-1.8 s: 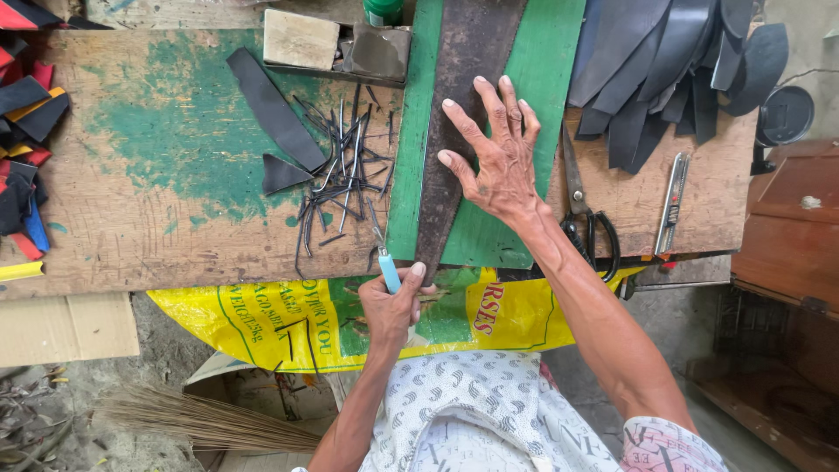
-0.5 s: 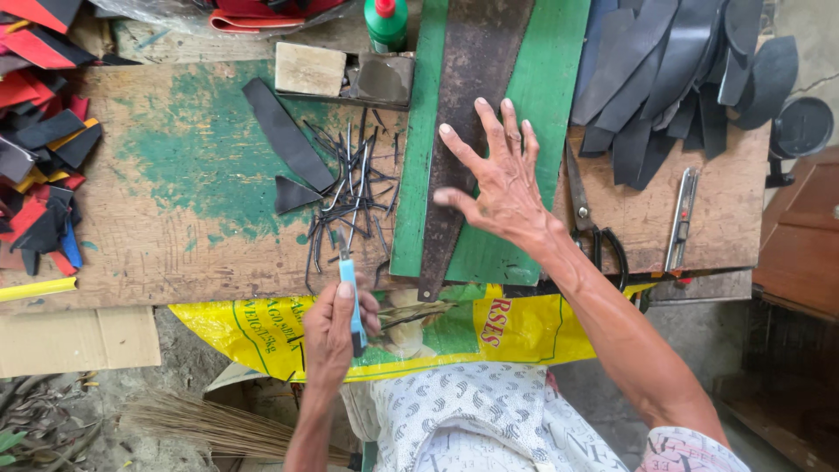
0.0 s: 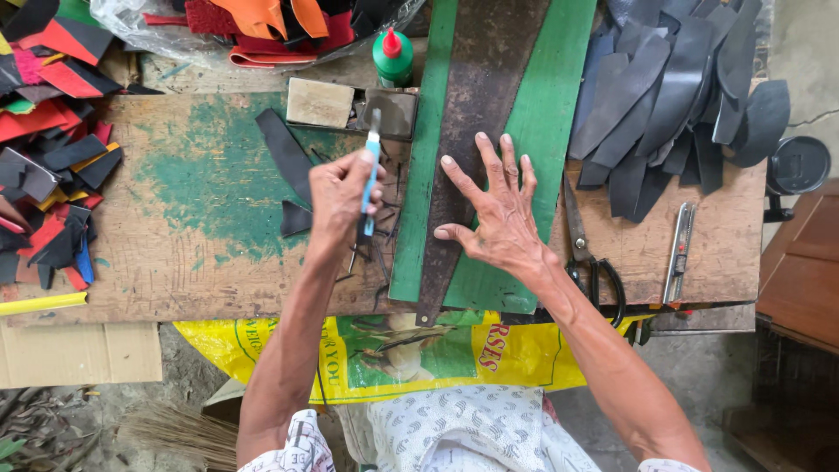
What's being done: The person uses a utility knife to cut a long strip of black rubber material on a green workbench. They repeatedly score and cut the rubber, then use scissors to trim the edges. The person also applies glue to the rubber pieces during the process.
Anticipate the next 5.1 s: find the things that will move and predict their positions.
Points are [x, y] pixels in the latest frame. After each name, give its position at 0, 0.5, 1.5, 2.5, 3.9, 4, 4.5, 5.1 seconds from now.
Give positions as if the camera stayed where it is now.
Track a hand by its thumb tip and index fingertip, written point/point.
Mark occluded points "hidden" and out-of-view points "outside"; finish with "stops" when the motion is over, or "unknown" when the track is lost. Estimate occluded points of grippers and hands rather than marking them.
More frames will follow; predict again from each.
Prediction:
blue-handled knife: [372, 155] [380, 143] [368, 130] [386, 162] [396, 319] [397, 309] stops
left hand: [375, 151]/[388, 173] [377, 164]/[374, 163] [372, 157]/[371, 154] [368, 146]/[381, 172] [416, 313]/[415, 312] [420, 306]/[420, 306] stops

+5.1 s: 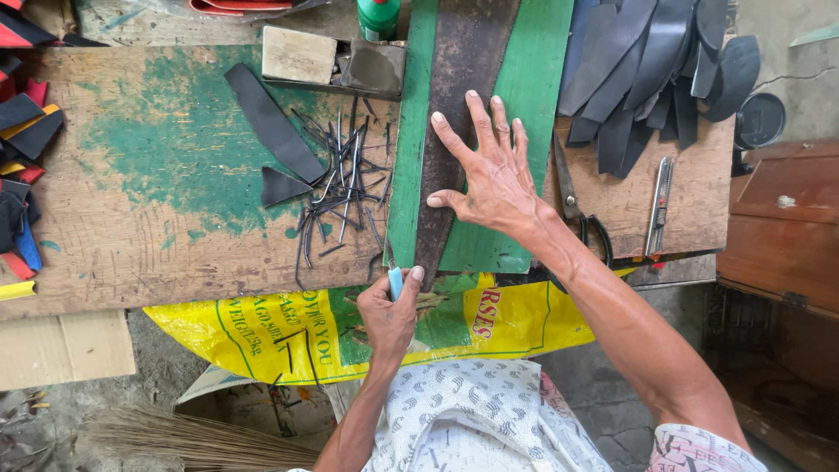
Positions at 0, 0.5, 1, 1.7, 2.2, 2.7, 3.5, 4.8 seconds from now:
blue-handled knife: [395, 279] [372, 251] [425, 134] [426, 132] [428, 138] [424, 175] [417, 271] [425, 132]
left hand: [416, 271]/[417, 277] [380, 259]/[381, 238] [427, 142]/[429, 134] [427, 135]/[426, 128] [428, 142]/[428, 138] [424, 181]/[426, 178] [417, 282]/[417, 264] [426, 135]/[425, 131]
right hand: [430, 209]/[434, 118] [436, 201]/[441, 120] [447, 199]/[438, 121] [444, 199]/[438, 121] [444, 200]/[438, 123] [444, 209]/[438, 127] [436, 213]/[437, 129] [445, 205]/[438, 123]

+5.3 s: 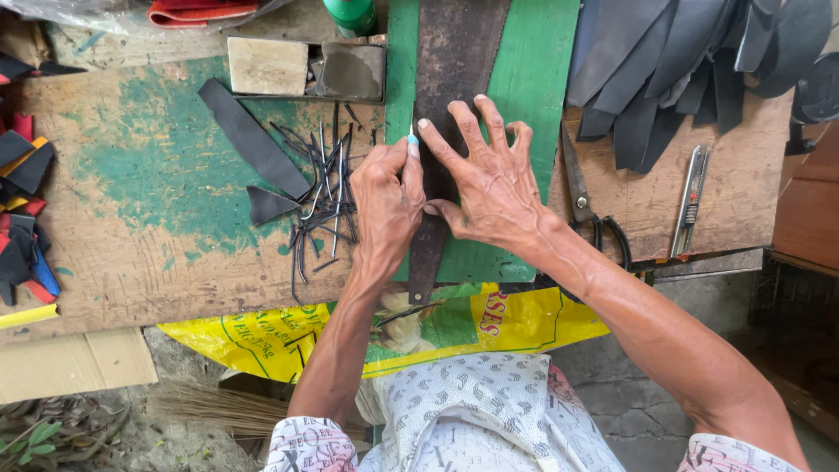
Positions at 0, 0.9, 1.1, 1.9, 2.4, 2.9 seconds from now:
blue-handled knife: [412, 140] [412, 187] [415, 188] [404, 174] [411, 145] [411, 143]
left hand: [413, 145]/[414, 148] [413, 198]/[415, 197] [415, 201]/[416, 197] [402, 184]/[404, 173] [410, 154]/[411, 145] [411, 151]/[412, 144]

